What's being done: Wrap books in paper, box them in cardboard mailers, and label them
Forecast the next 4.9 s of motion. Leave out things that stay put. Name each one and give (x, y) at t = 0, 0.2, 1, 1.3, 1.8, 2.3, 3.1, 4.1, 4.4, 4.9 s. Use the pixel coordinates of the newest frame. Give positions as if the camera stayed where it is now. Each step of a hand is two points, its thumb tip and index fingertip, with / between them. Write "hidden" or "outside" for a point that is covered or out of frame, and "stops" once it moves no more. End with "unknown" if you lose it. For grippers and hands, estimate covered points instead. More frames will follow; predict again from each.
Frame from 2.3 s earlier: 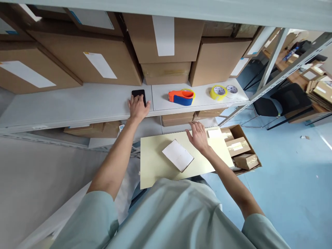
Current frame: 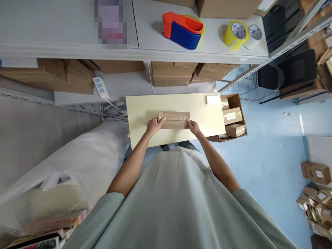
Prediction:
small taped cardboard mailer box: (174, 120) (176, 121) (193, 111) (197, 107) stops
white adhesive shipping label: (213, 100) (213, 100) (213, 100) (213, 100) (213, 100) (213, 98) (215, 96) (216, 91) (208, 95) (203, 96)
left hand: (166, 118)/(161, 125) (165, 120)/(163, 126) (176, 122)/(176, 116) (182, 111)/(179, 104) (207, 103)/(201, 96) (207, 105)/(202, 96) (208, 97)/(208, 96) (212, 91)/(210, 95) (202, 92)/(201, 94) (197, 93)/(195, 94)
right hand: (185, 118)/(190, 126) (190, 119)/(191, 127) (205, 121)/(202, 115) (212, 111)/(210, 108) (217, 101)/(215, 101) (215, 103)/(213, 102) (217, 101)/(215, 101) (214, 95)/(210, 95) (209, 95)/(208, 99) (204, 95)/(207, 100)

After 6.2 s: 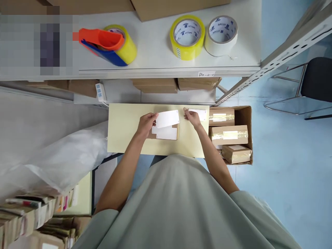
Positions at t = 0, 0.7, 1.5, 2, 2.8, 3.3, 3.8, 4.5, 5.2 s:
white adhesive shipping label: (168, 119) (185, 131) (185, 132) (185, 131) (175, 145) (166, 149) (145, 136) (96, 134) (101, 134)
label backing paper: hidden hidden hidden hidden hidden (161, 142) (128, 133) (71, 125) hidden
left hand: (161, 113)/(157, 119) (171, 142)/(170, 143) (175, 145)/(171, 146) (173, 144)/(170, 145) (177, 151)/(175, 153) (160, 152)/(160, 153) (112, 137)/(113, 138) (57, 124)/(57, 123) (93, 139)/(107, 137)
right hand: (183, 108)/(185, 117) (195, 134)/(199, 138) (196, 133)/(200, 138) (196, 133)/(200, 139) (178, 152)/(178, 150) (172, 147)/(175, 150) (155, 138)/(163, 141) (90, 137)/(108, 139) (93, 142)/(108, 144)

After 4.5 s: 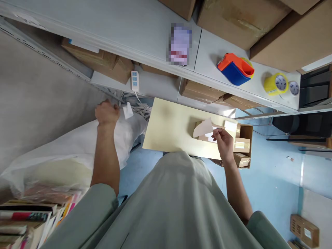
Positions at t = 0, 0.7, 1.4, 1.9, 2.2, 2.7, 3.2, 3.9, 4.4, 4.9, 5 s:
white adhesive shipping label: (203, 128) (214, 129) (223, 136) (223, 137) (222, 137) (217, 139) (211, 131) stops
left hand: (116, 107)/(113, 106) (216, 131)/(206, 131) (220, 133)/(212, 135) (222, 135)/(215, 137) (222, 135)/(214, 137) (212, 137)/(205, 139) (204, 130)/(202, 131) stops
right hand: (214, 130)/(213, 133) (216, 134)/(213, 137) (233, 139)/(228, 141) (229, 138)/(224, 140) (229, 138)/(223, 141) (227, 140)/(223, 143) (218, 133)/(217, 136) (217, 136)/(216, 137) (213, 131)/(211, 132) (207, 131)/(205, 132) (205, 134)/(204, 135)

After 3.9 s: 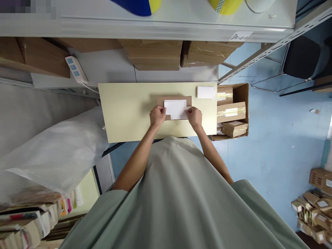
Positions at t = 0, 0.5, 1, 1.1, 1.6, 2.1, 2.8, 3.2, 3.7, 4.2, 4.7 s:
small taped cardboard mailer box: (174, 108) (174, 108) (174, 108) (174, 108) (174, 108) (174, 108) (174, 108) (172, 108) (178, 113) (185, 123) (196, 140)
left hand: (165, 108)/(165, 110) (165, 108)/(165, 110) (165, 109)/(165, 111) (165, 108)/(165, 111) (164, 112)/(165, 111) (165, 115)/(163, 111) (166, 115)/(161, 112) (163, 114)/(152, 111) (165, 116)/(165, 118) (172, 128)/(172, 128) (185, 147)/(183, 144)
right hand: (186, 112)/(186, 114) (178, 107)/(177, 109) (170, 109)/(169, 111) (169, 113)/(169, 114) (166, 104)/(168, 108) (172, 112)/(174, 114) (185, 106)/(186, 109) (187, 116)/(191, 115) (197, 116)/(194, 111) (200, 124)/(200, 125) (218, 150)/(215, 147)

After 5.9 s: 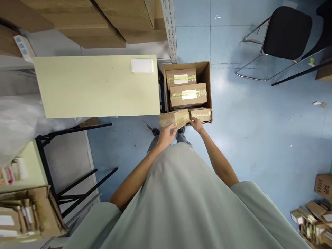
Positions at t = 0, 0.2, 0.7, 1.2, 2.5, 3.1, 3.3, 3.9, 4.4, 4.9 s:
left hand: (176, 130)/(176, 124) (185, 131)/(185, 124) (172, 131)/(173, 128) (115, 141)/(122, 136) outside outside outside outside outside outside
right hand: (189, 119)/(189, 121) (189, 119)/(189, 122) (188, 117)/(188, 119) (122, 126)/(133, 122) outside outside outside outside outside outside

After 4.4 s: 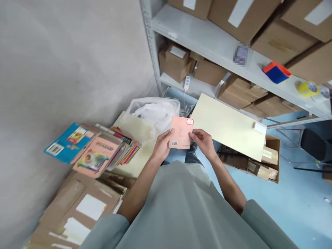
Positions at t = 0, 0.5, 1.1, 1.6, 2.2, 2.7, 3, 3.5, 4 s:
small pink picture book: (181, 133) (241, 111) (253, 100) (250, 104) (254, 104) (258, 105) stops
left hand: (176, 128)/(181, 129) (236, 109)/(229, 112) (247, 108)/(243, 108) (237, 104)/(229, 104) (243, 106)/(236, 106) (246, 104)/(242, 106) (247, 105)/(239, 105) (250, 106)/(239, 109) (248, 107)/(237, 110)
right hand: (190, 133)/(190, 132) (245, 113)/(238, 116) (248, 106)/(239, 106) (256, 105)/(244, 108) (256, 108)/(249, 107) (259, 109)/(252, 109) (259, 109)/(251, 110) (260, 108)/(254, 116) (262, 108)/(251, 117)

